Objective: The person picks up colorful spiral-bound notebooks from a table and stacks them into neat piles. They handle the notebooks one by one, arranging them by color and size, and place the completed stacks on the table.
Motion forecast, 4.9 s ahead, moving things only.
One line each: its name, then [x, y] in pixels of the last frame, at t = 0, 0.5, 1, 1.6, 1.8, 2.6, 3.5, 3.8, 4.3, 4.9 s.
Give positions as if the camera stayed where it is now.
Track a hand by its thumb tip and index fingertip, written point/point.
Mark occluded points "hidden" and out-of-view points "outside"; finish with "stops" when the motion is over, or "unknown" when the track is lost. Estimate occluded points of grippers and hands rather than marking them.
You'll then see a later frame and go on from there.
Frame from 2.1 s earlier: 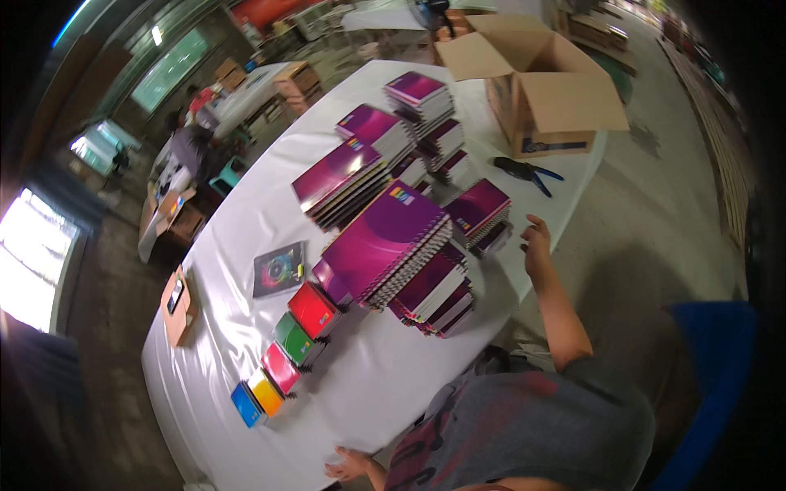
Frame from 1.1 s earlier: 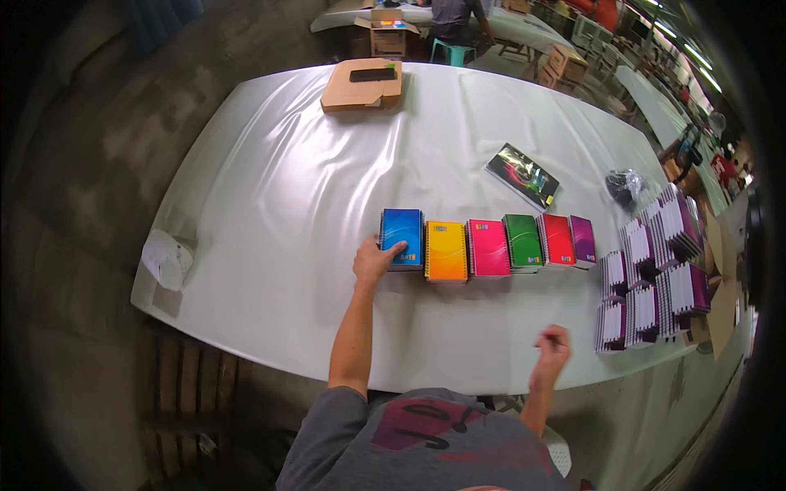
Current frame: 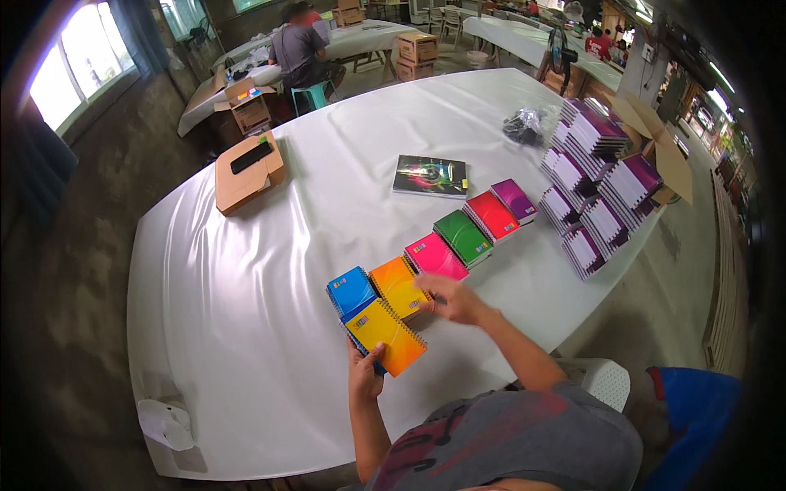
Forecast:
blue spiral notebook: [366, 329] [416, 330] hidden hidden hidden hidden hidden hidden hidden hidden
yellow spiral notebook: [386, 336] [430, 345] [447, 347] hidden hidden hidden hidden hidden hidden hidden
pink spiral notebook: [436, 259] [421, 269] [425, 358] [446, 355] [456, 355] hidden hidden hidden hidden hidden
green spiral notebook: [463, 236] [463, 236] [463, 237] [463, 311] [471, 318] [484, 263] [491, 270] [485, 275] hidden hidden
red spiral notebook: [491, 215] [491, 215] [491, 215] [491, 215] [491, 215] [476, 292] [475, 296] [472, 302] [426, 318] hidden
red spiral notebook: hidden hidden hidden hidden hidden [504, 209] [505, 198] [497, 213] [465, 305] [454, 322]
green spiral notebook: hidden hidden hidden [466, 235] [466, 235] [466, 235] [466, 235] [466, 235] [466, 235] [454, 270]
left hand: [383, 345]/[363, 324] [401, 337]/[417, 327] [418, 353]/[425, 343] [425, 319]/[446, 314] [455, 326]/[457, 314] [469, 294]/[474, 288] [474, 294]/[474, 290] [471, 299]/[469, 295] [447, 315]/[446, 307] [406, 319]/[435, 304]
right hand: [425, 309]/[418, 290] [457, 276]/[457, 271] [470, 272]/[456, 251] [482, 288]/[478, 287] [484, 261]/[471, 235] [506, 291]/[498, 284] [516, 223]/[507, 214] [511, 239]/[501, 234] [484, 303]/[475, 295] [484, 263]/[479, 256]

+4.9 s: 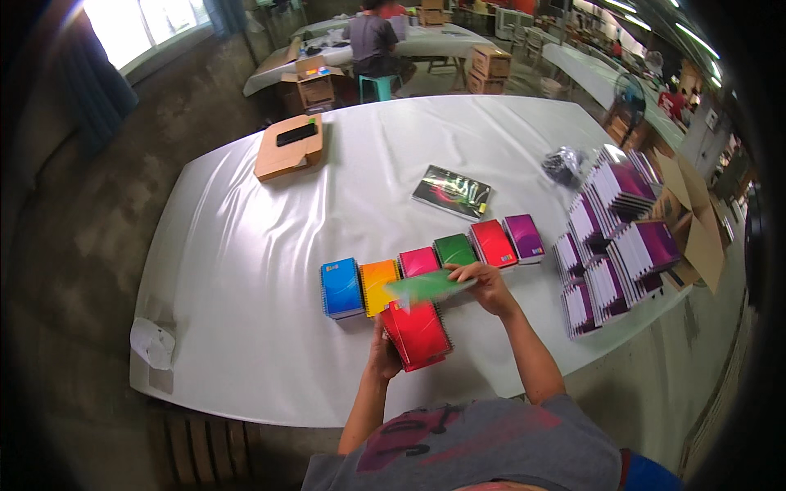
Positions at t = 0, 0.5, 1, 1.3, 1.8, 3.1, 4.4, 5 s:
red spiral notebook: [416, 334] [452, 333] [450, 333] hidden hidden hidden hidden hidden
green spiral notebook: [430, 286] [430, 343] [426, 345] [403, 346] [356, 360] hidden hidden hidden
purple spiral notebook: [524, 237] [524, 237] [524, 233] [425, 364] [387, 369] hidden hidden hidden
pink spiral notebook: [419, 261] [419, 261] [419, 261] [419, 261] [425, 277] [437, 348] hidden hidden
purple spiral notebook: hidden hidden hidden [524, 236] [524, 236] [480, 298] hidden hidden
left hand: [375, 317]/[411, 312] [416, 342]/[433, 335] [409, 339]/[426, 335] [402, 352]/[423, 343] [369, 366]/[382, 358] [414, 352]/[427, 340] [457, 360]/[438, 313] [459, 366]/[441, 325]
right hand: [463, 289]/[457, 280] [523, 260]/[511, 234] [532, 263]/[530, 256] [437, 336]/[422, 343] [438, 306]/[424, 291] [479, 345]/[469, 333] [447, 358]/[467, 319] [458, 362]/[461, 334]

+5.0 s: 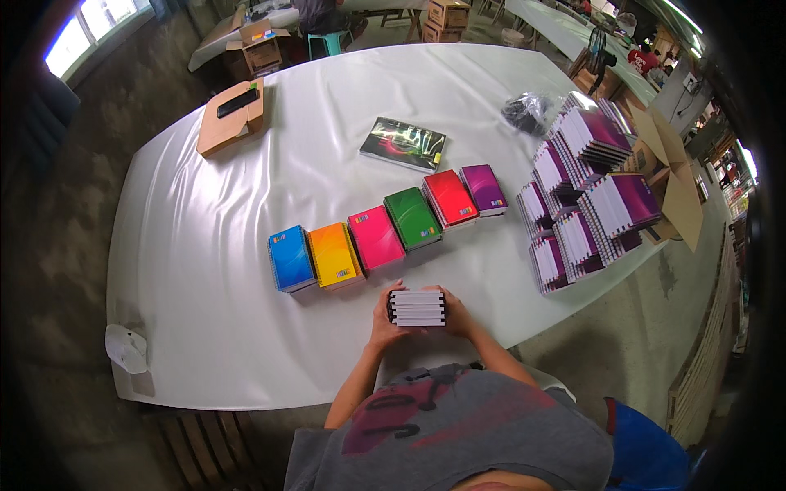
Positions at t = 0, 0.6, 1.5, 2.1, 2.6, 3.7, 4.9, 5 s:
stack of assorted spiral notebooks: [416, 308] [418, 306] [422, 297] [419, 301] [419, 303] hidden [553, 363] [562, 359]
left hand: [425, 329]/[401, 287] [425, 323]/[401, 291] [425, 320]/[404, 287] [420, 341]/[391, 309] [409, 323]/[380, 287] [407, 305]/[398, 270] [521, 361]/[548, 303] [529, 357]/[554, 304]
right hand: [424, 325]/[424, 295] [429, 351]/[447, 314] [424, 320]/[445, 266] [422, 322]/[455, 258] [423, 323]/[454, 259] [362, 329]/[383, 260] [532, 388]/[634, 386] [541, 384]/[640, 377]

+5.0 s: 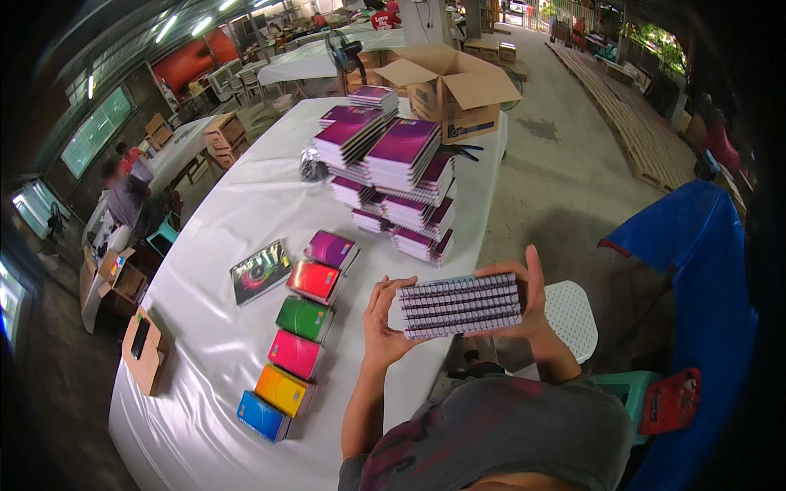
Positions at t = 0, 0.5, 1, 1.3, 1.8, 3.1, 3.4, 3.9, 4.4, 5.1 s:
stack of assorted spiral notebooks: [459, 306] [510, 239] [465, 166] [434, 156] [426, 161] hidden hidden hidden hidden hidden
blue spiral notebook: [260, 415] [260, 415] [260, 415] [260, 415] [260, 415] [260, 415] [260, 415] [263, 409] [267, 408] [239, 404]
left hand: [442, 329]/[414, 281] [502, 243]/[484, 243] [498, 239]/[500, 242] [487, 259]/[488, 257] [481, 271]/[481, 265] [431, 305]/[424, 299] [294, 400]/[287, 401] [265, 419]/[261, 424] [265, 415]/[260, 419] [236, 444]/[251, 428]
right hand: [470, 334]/[531, 244] [523, 224]/[519, 197] [485, 162]/[481, 165] [450, 150]/[454, 162] [437, 154]/[445, 165] [520, 127]/[524, 118] [437, 222]/[428, 205] [289, 419]/[268, 416] [294, 415]/[274, 414] [261, 392]/[256, 391]

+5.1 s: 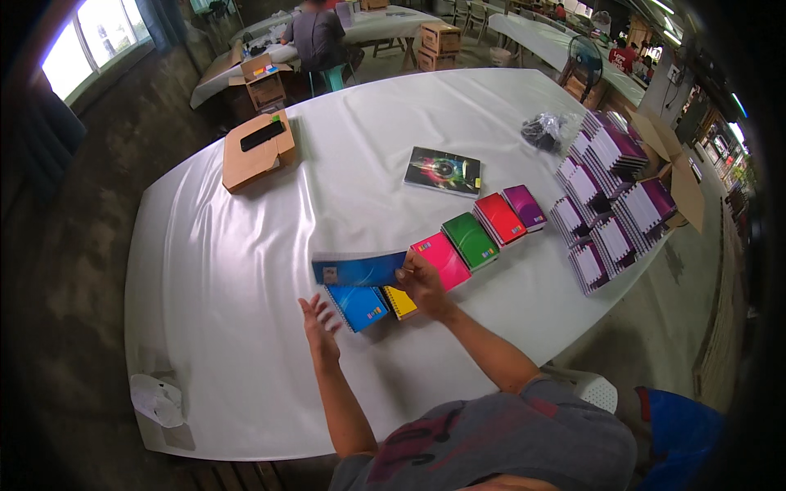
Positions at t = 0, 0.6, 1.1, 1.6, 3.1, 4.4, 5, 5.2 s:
blue spiral notebook: [360, 269] [363, 341] [457, 337] [419, 320] hidden hidden hidden hidden
yellow spiral notebook: [400, 300] [405, 286] [427, 362] [431, 355] [488, 353] [514, 335] [512, 353] [509, 354]
pink spiral notebook: [442, 261] [442, 261] [442, 261] [441, 270] [442, 314] hidden hidden hidden
green spiral notebook: [470, 239] [470, 239] [470, 239] [470, 239] [473, 318] [507, 296] hidden hidden
red spiral notebook: [500, 218] [500, 218] [500, 218] [500, 218] [498, 215] [499, 300] [484, 319] [480, 317]
purple spiral notebook: [524, 206] [524, 206] [524, 206] [524, 206] [524, 206] [521, 218] [503, 314] [501, 313]
left hand: [306, 300]/[326, 295] [353, 340]/[368, 324] [404, 346]/[445, 334] [404, 333]/[425, 329] [467, 322]/[467, 313] [469, 296]/[482, 290] [494, 320]/[493, 313] [489, 316]/[491, 312]
right hand: [395, 275]/[389, 270] [426, 312]/[412, 307] [438, 323]/[435, 321] [460, 286]/[455, 278] [499, 246]/[490, 231] [534, 230]/[534, 225] [504, 250]/[494, 233] [507, 243]/[498, 231]

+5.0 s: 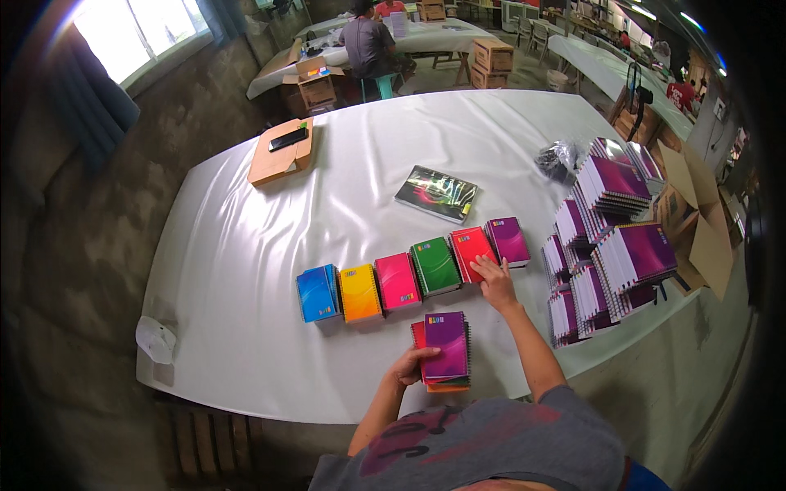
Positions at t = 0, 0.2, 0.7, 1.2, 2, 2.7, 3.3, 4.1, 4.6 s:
red spiral notebook: [473, 252] [471, 251] [429, 298] [410, 371] [382, 372] [373, 381] hidden hidden hidden
green spiral notebook: [435, 265] [435, 265] [435, 265] [435, 265] [389, 347] [386, 359] [418, 350] [433, 334] hidden
pink spiral notebook: [397, 281] [397, 281] [397, 281] [397, 281] [397, 281] [385, 285] [393, 357] hidden hidden
purple spiral notebook: [507, 241] [507, 241] [507, 241] [507, 241] [507, 241] [507, 241] [507, 241] [411, 356] hidden
left hand: [437, 349]/[444, 342] [433, 343]/[443, 340] [413, 335]/[436, 335] [397, 364]/[415, 353] [375, 352]/[394, 344] [364, 356]/[386, 351] [381, 362]/[396, 347] [401, 362]/[418, 346] [431, 373]/[404, 314]
right hand: [481, 283]/[472, 263] [483, 275]/[473, 262] [462, 287]/[462, 280] [458, 277]/[460, 255] [403, 383]/[395, 369] [414, 299]/[405, 288] [508, 267]/[503, 244] [432, 384]/[430, 362] [436, 369]/[446, 308]

